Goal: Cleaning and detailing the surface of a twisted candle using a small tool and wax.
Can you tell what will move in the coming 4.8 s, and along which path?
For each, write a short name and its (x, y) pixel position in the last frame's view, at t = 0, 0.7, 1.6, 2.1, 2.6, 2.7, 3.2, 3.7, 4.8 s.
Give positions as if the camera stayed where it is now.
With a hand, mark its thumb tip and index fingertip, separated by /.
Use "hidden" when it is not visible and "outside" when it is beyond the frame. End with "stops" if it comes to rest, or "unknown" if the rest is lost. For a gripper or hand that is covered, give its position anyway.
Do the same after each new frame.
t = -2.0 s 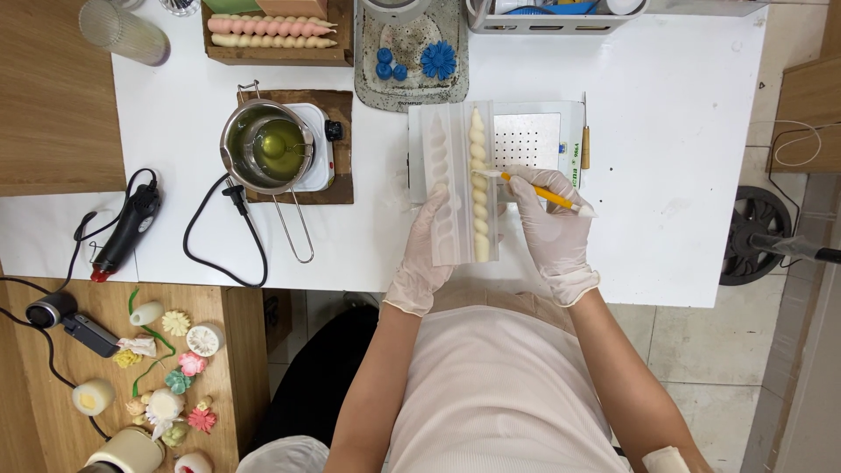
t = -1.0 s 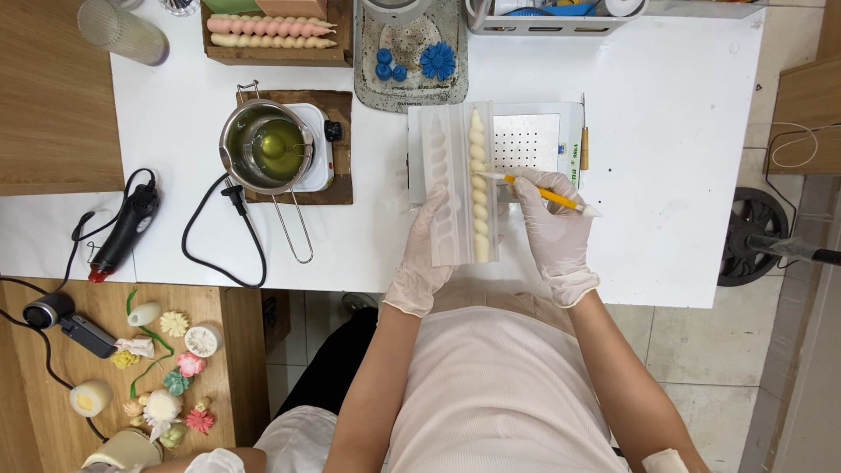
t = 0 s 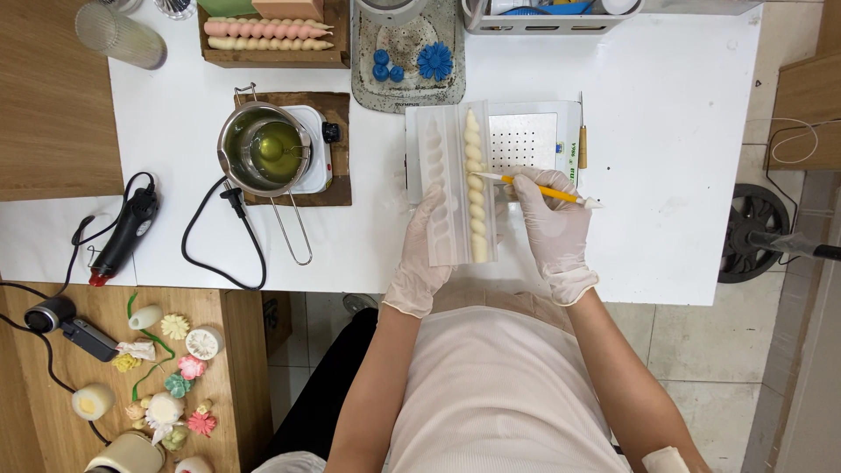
translucent mold with cream twisted candle: (456, 184) (461, 182) (459, 182) (460, 182) (461, 182) (461, 181) (471, 183) (492, 228) (547, 108)
yellow sculpting tool with white tips: (540, 189) (548, 200) (546, 202) (548, 202) (541, 200) (542, 198) (572, 174) (601, 114) outside
left hand: (437, 189)/(465, 177) (443, 190)/(472, 180) (443, 190)/(470, 180) (444, 189)/(475, 179) (444, 190)/(473, 184) (447, 189)/(480, 182) (461, 204)/(478, 191) (417, 196)/(491, 210) (423, 100)/outside
right hand: (521, 183)/(521, 178) (527, 189)/(527, 184) (526, 191)/(525, 186) (526, 192)/(526, 185) (518, 190)/(517, 180) (519, 190)/(519, 182) (553, 164)/(545, 157) (614, 92)/(566, 87) outside

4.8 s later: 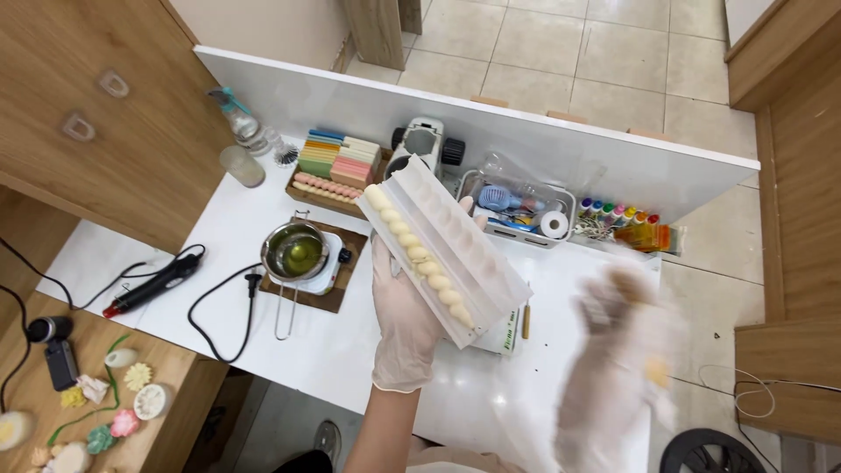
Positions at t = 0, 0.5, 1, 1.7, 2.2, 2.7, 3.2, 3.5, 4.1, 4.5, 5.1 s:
translucent mold with cream twisted candle: (443, 252) (426, 236) (397, 248) (349, 253) (353, 252) (358, 250) (374, 259) (363, 255) (373, 260) (376, 261) (347, 251)
yellow sculpting tool with white tips: (654, 372) hidden hidden (399, 384) (389, 387) (386, 379) (386, 376) (392, 376) (397, 379) (370, 368) (390, 371)
left hand: (376, 229)/(431, 193) (358, 203)/(431, 171) (333, 208)/(408, 194) (297, 215)/(371, 200) (301, 218)/(379, 211) (303, 221)/(376, 212) (328, 237)/(370, 242) (325, 226)/(350, 236) (337, 212)/(391, 212) (326, 230)/(385, 216) (297, 281)/(345, 237)

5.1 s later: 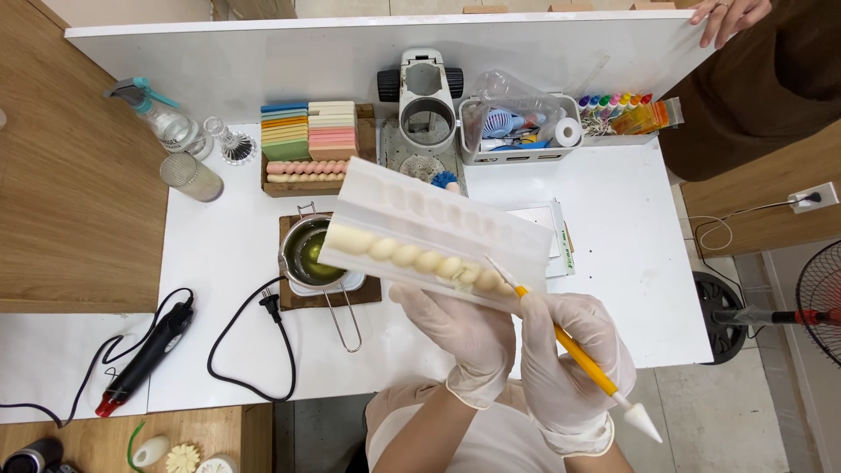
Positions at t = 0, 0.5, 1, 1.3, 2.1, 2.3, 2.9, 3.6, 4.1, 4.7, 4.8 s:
translucent mold with cream twisted candle: (436, 236) (412, 253) (388, 269) (390, 272) (389, 267) (395, 266) (441, 243) (492, 281) stops
yellow sculpting tool with white tips: (568, 342) (556, 338) (543, 340) (534, 368) (517, 371) (523, 370) (585, 328) (583, 300) (586, 284) (579, 283) (586, 279)
left hand: (397, 289)/(422, 222) (381, 315)/(401, 221) (366, 348)/(368, 225) (363, 353)/(373, 231) (377, 329)/(418, 245) (384, 326)/(427, 254) (377, 265)/(416, 259) (423, 247)/(480, 233) (431, 244)/(463, 256) stops
right hand: (532, 300)/(546, 308) (517, 310)/(530, 299) (510, 309)/(517, 295) (495, 330)/(502, 317) (482, 336)/(484, 321) (488, 333)/(490, 320) (545, 305)/(548, 295) (548, 297)/(546, 291) (555, 281)/(551, 277) (549, 280)/(545, 279) (561, 274)/(559, 277)

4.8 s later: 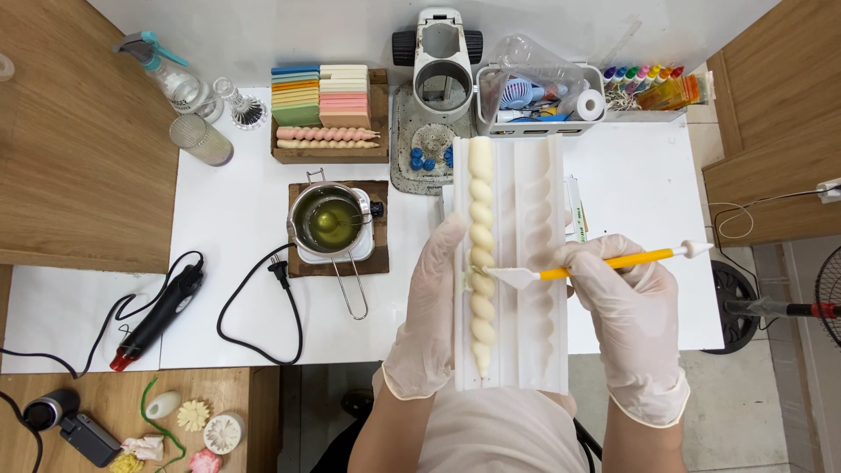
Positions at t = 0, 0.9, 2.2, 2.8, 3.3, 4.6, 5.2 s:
translucent mold with cream twisted candle: (510, 264) (514, 267) (459, 237) (460, 235) (456, 236) (509, 247) (552, 244)
yellow sculpting tool with white tips: (605, 263) (607, 271) (597, 340) (596, 339) (594, 336) (635, 221) (631, 193)
left hand: (449, 221)/(476, 234) (479, 266)/(481, 272) (399, 243)/(460, 172) (395, 240)/(456, 181) (397, 249)/(454, 173) (436, 291)/(469, 190) (466, 220)/(533, 137)
right hand: (578, 256)/(576, 259) (579, 265)/(580, 261) (556, 316)/(560, 306) (544, 314)/(548, 293) (549, 316)/(551, 298) (638, 207)/(617, 195) (625, 180)/(602, 172)

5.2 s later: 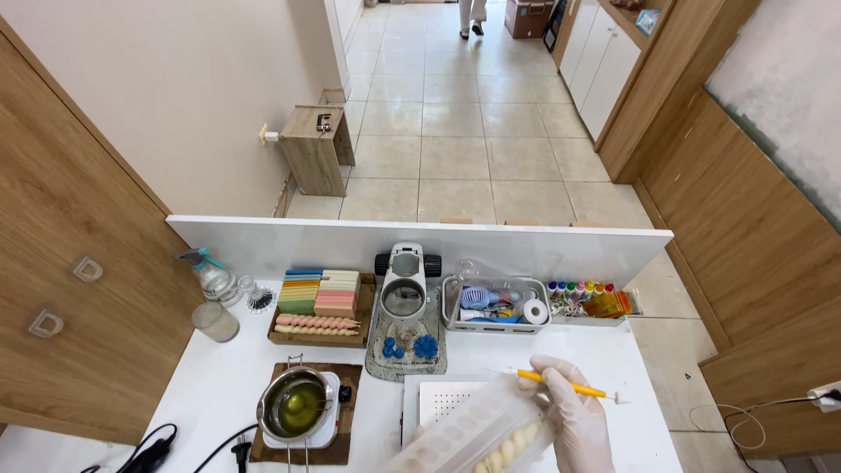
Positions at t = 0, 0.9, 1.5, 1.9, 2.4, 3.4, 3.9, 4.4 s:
translucent mold with cream twisted candle: (480, 434) (472, 426) (475, 422) (470, 420) (464, 414) (473, 408) (486, 445) (480, 457)
yellow sculpting tool with white tips: (562, 384) (570, 432) (567, 429) (570, 435) (591, 456) (593, 410) (581, 375) (577, 376)
left hand: (382, 412)/(445, 343) (435, 440)/(490, 420) (438, 439)/(494, 423) (432, 431)/(490, 415) (416, 417)/(485, 408) (411, 415)/(485, 400) outside/(474, 456) outside/(432, 450)
right hand: (554, 372)/(537, 363) (530, 416)/(530, 404) (528, 413)/(531, 402) (532, 421)/(530, 408) (555, 432)/(547, 421) (567, 396)/(558, 385) (540, 386)/(550, 361) (539, 382)/(550, 368)

